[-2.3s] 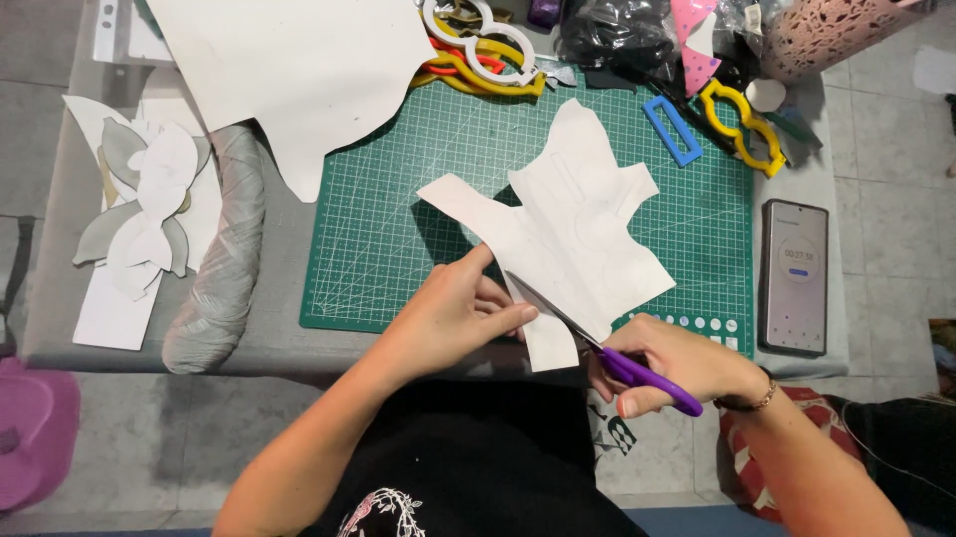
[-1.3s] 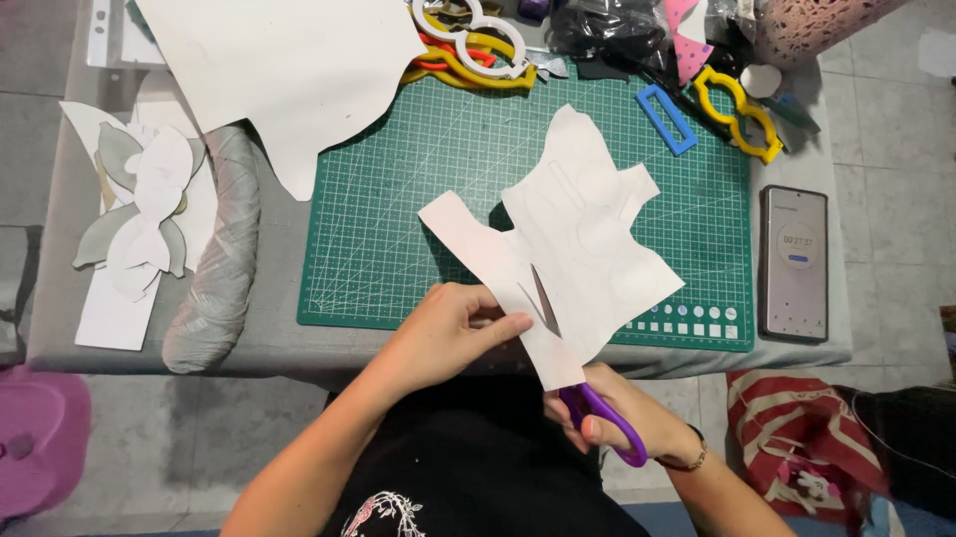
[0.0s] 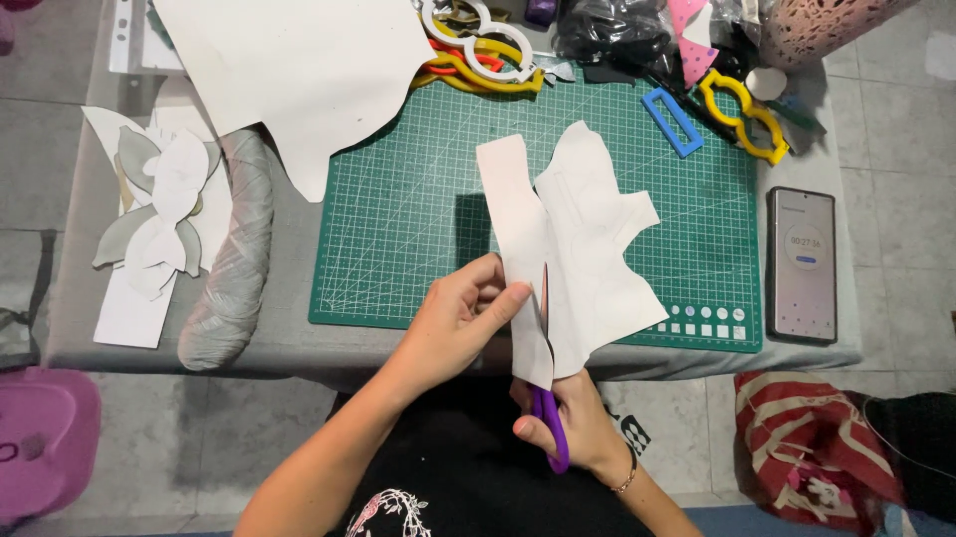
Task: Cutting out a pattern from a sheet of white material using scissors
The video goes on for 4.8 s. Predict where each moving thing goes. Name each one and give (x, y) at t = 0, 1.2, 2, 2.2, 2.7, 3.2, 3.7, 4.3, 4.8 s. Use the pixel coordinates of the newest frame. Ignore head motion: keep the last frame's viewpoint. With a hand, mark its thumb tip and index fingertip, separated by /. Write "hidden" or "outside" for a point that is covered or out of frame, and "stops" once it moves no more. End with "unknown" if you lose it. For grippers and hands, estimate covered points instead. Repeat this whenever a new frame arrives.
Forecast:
purple-handled scissors: (545, 380) (550, 396) (551, 401) (550, 398) (555, 397) (559, 383) (562, 375) (561, 369) (564, 366)
irregular white sheet with traced outlines: (592, 251) (604, 253) (611, 253) (613, 254) (615, 256) (614, 255) (610, 256) (604, 258) (601, 264)
left hand: (525, 288)/(516, 305) (530, 307)/(543, 298) (525, 317)/(541, 299) (524, 315)/(542, 299) (534, 310)/(544, 308) (532, 309)/(544, 312) (532, 311)/(545, 314) (522, 307)/(535, 322) (522, 312)/(537, 329)
right hand: (516, 421)/(537, 415) (528, 422)/(521, 407) (547, 424)/(520, 418) (544, 419)/(522, 419) (551, 414)/(525, 413) (548, 412)/(528, 410) (553, 406)/(541, 409) (550, 407)/(541, 358) (558, 412)/(580, 441)

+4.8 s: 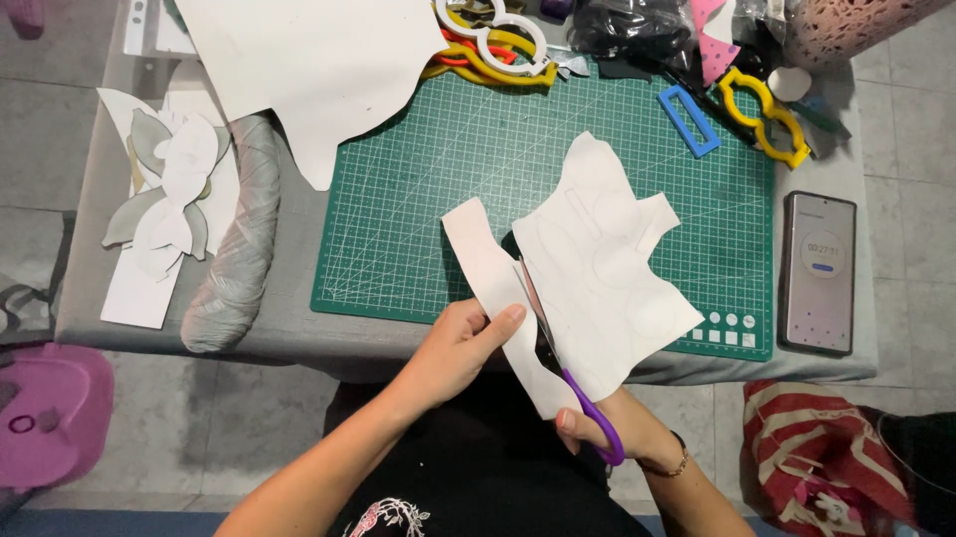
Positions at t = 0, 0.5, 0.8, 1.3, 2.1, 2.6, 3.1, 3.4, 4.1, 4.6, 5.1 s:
purple-handled scissors: (562, 368) (561, 369) (557, 373) (551, 373) (539, 364) (517, 335) (571, 365) (621, 259) (690, 255) (561, 384) (573, 323)
irregular white sheet with traced outlines: (600, 265) (597, 270) (594, 273) (588, 278) (593, 285) stops
narrow white pattern piece: hidden hidden hidden hidden (482, 301) (464, 291) (453, 252) (531, 288) (579, 219) (527, 184) (532, 205)
left hand: (520, 311)/(535, 330) (518, 315)/(535, 333) (505, 297)/(517, 315) (504, 304)/(520, 321) (502, 307)/(517, 328) (479, 294)/(472, 330) (463, 261)/(437, 282) (533, 283)/(525, 296) (564, 228)/(567, 213) (544, 208)/(556, 189) (557, 234)/(568, 220)
right hand: (553, 415)/(575, 445) (548, 416)/(553, 426) (544, 419)/(569, 449) (538, 421)/(578, 455) (518, 410)/(555, 448) (506, 371)/(508, 410) (576, 447)/(543, 426) (570, 285)/(563, 295) (639, 227)/(638, 247) (540, 458)/(531, 418) (548, 390)/(538, 365)

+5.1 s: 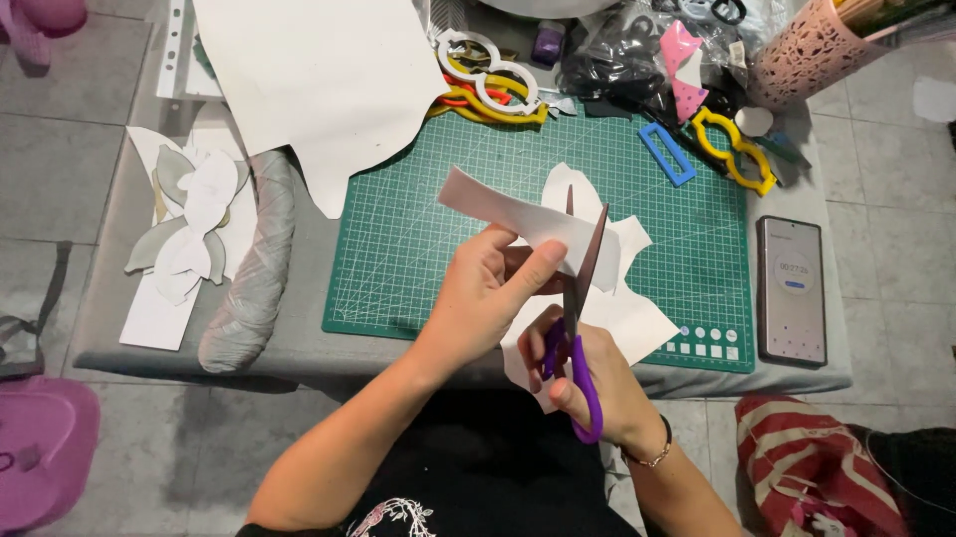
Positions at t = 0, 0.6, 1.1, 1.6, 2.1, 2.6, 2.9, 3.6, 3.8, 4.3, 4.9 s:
purple-handled scissors: (574, 328) (580, 332) (584, 330) (586, 330) (586, 332) (582, 330) (576, 332) (570, 332) (565, 329) (553, 311) (595, 309)
narrow white pattern piece: (533, 225) (536, 230) (539, 234) (542, 235) (532, 242) (528, 284) (526, 294) (524, 291) (522, 287) (503, 267) (473, 306)
left hand: (557, 250)/(565, 238) (564, 259)/(574, 241) (567, 265)/(572, 254) (576, 265)/(584, 248) (576, 253)/(581, 254) (579, 274)/(565, 289) (571, 282)/(558, 296) (567, 279)/(553, 296) (563, 275)/(548, 289) (543, 251)/(537, 269) (502, 340)/(486, 335)
right hand: (555, 386)/(541, 370) (551, 389)/(561, 379) (554, 387)/(556, 385) (538, 386)/(556, 370) (565, 388)/(564, 378) (559, 384)/(542, 372) (555, 383)/(527, 397) (537, 376)/(529, 401) (530, 367)/(535, 392) (529, 327)/(525, 357) (524, 336)/(562, 345)

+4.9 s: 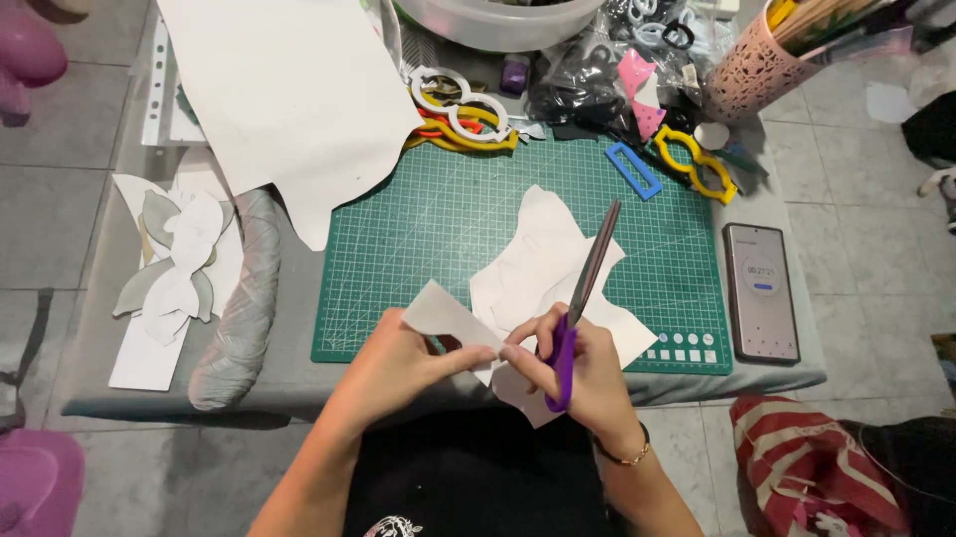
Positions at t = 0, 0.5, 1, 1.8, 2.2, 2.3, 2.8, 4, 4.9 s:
purple-handled scissors: (572, 319) (623, 298) (538, 363) (543, 352) (542, 356) (543, 356) (548, 359) (554, 365) (561, 370)
narrow white pattern piece: (457, 324) (524, 261) (514, 239) (522, 246) (526, 245) (531, 241) (534, 243) (547, 252) (550, 266)
left hand: (486, 354)/(471, 351) (519, 296)/(521, 295) (514, 274)/(508, 280) (521, 285)/(510, 295) (525, 289)/(522, 261) (527, 290)/(522, 251) (529, 295)/(519, 240) (528, 306)/(531, 240) (533, 320)/(535, 236)
right hand: (508, 350)/(544, 355) (549, 300)/(583, 323) (526, 420)/(518, 406) (527, 403)/(521, 393) (525, 403)/(523, 395) (525, 404)/(524, 396) (531, 409)/(530, 399) (534, 416)/(544, 411) (543, 426)/(560, 413)

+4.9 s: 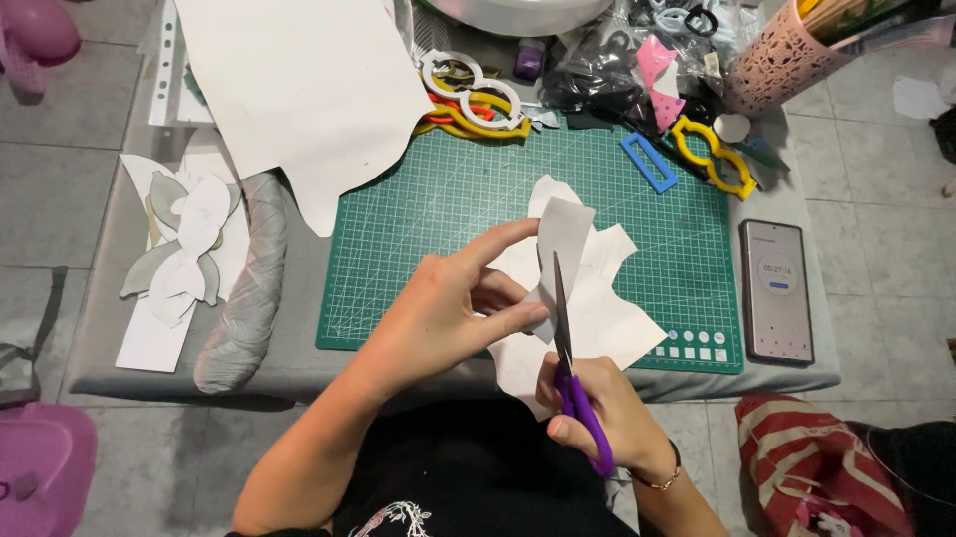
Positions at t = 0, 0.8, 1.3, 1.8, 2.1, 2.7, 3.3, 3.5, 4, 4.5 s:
purple-handled scissors: (568, 367) (571, 367) (570, 366) (561, 366) (550, 359) (544, 355) (541, 355) (544, 357) stops
narrow white pattern piece: (560, 261) (563, 276) (558, 280) (553, 290) (549, 301) (543, 302) (536, 300) (543, 304) (543, 310) (547, 316)
left hand: (541, 316)/(545, 230) (540, 329)/(553, 238) (537, 331)/(546, 240) (539, 301)/(537, 308) (543, 305)/(539, 315) (539, 301)/(533, 315) (537, 278)/(525, 295) (537, 284)/(541, 289) (536, 288)/(541, 292) (541, 298)/(536, 309)
right hand: (548, 424)/(566, 411) (552, 427)/(566, 413) (546, 425)/(570, 413) (537, 419)/(555, 408) (527, 409)/(536, 403) (517, 400)/(526, 406) (509, 398)/(533, 408) (521, 403)/(530, 401) (526, 404)/(524, 399) (531, 413)/(519, 389)

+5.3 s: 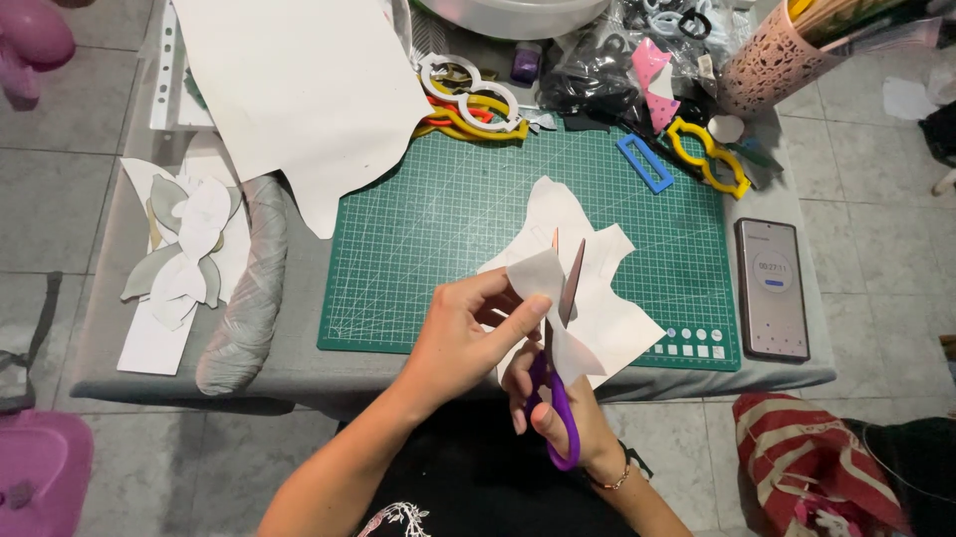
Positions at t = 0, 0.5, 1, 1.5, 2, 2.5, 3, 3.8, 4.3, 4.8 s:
purple-handled scissors: (551, 364) (554, 365) (556, 366) (553, 359) (548, 357) (543, 356) (605, 305) (607, 285) (559, 359) (545, 359)
narrow white pattern piece: (553, 319) (546, 323) (543, 328) (535, 336) (520, 336) (513, 331) (519, 338) (498, 276) (487, 269) (492, 278)
left hand: (545, 303)/(546, 308) (544, 296)/(539, 313) (545, 302)/(538, 322) (539, 298)/(530, 320) (531, 302)/(517, 325) (525, 310)/(488, 332) (528, 345)/(512, 341) (528, 311)/(523, 275) (524, 287)/(524, 300) (532, 301)/(531, 301)
right hand: (537, 414)/(528, 397) (536, 411)/(527, 394) (538, 408)/(537, 421) (536, 407)/(525, 407) (529, 405)/(537, 417) (517, 402)/(533, 400) (548, 333)/(546, 325) (548, 311)/(552, 310) (544, 426)/(525, 396) (526, 428)/(516, 395)

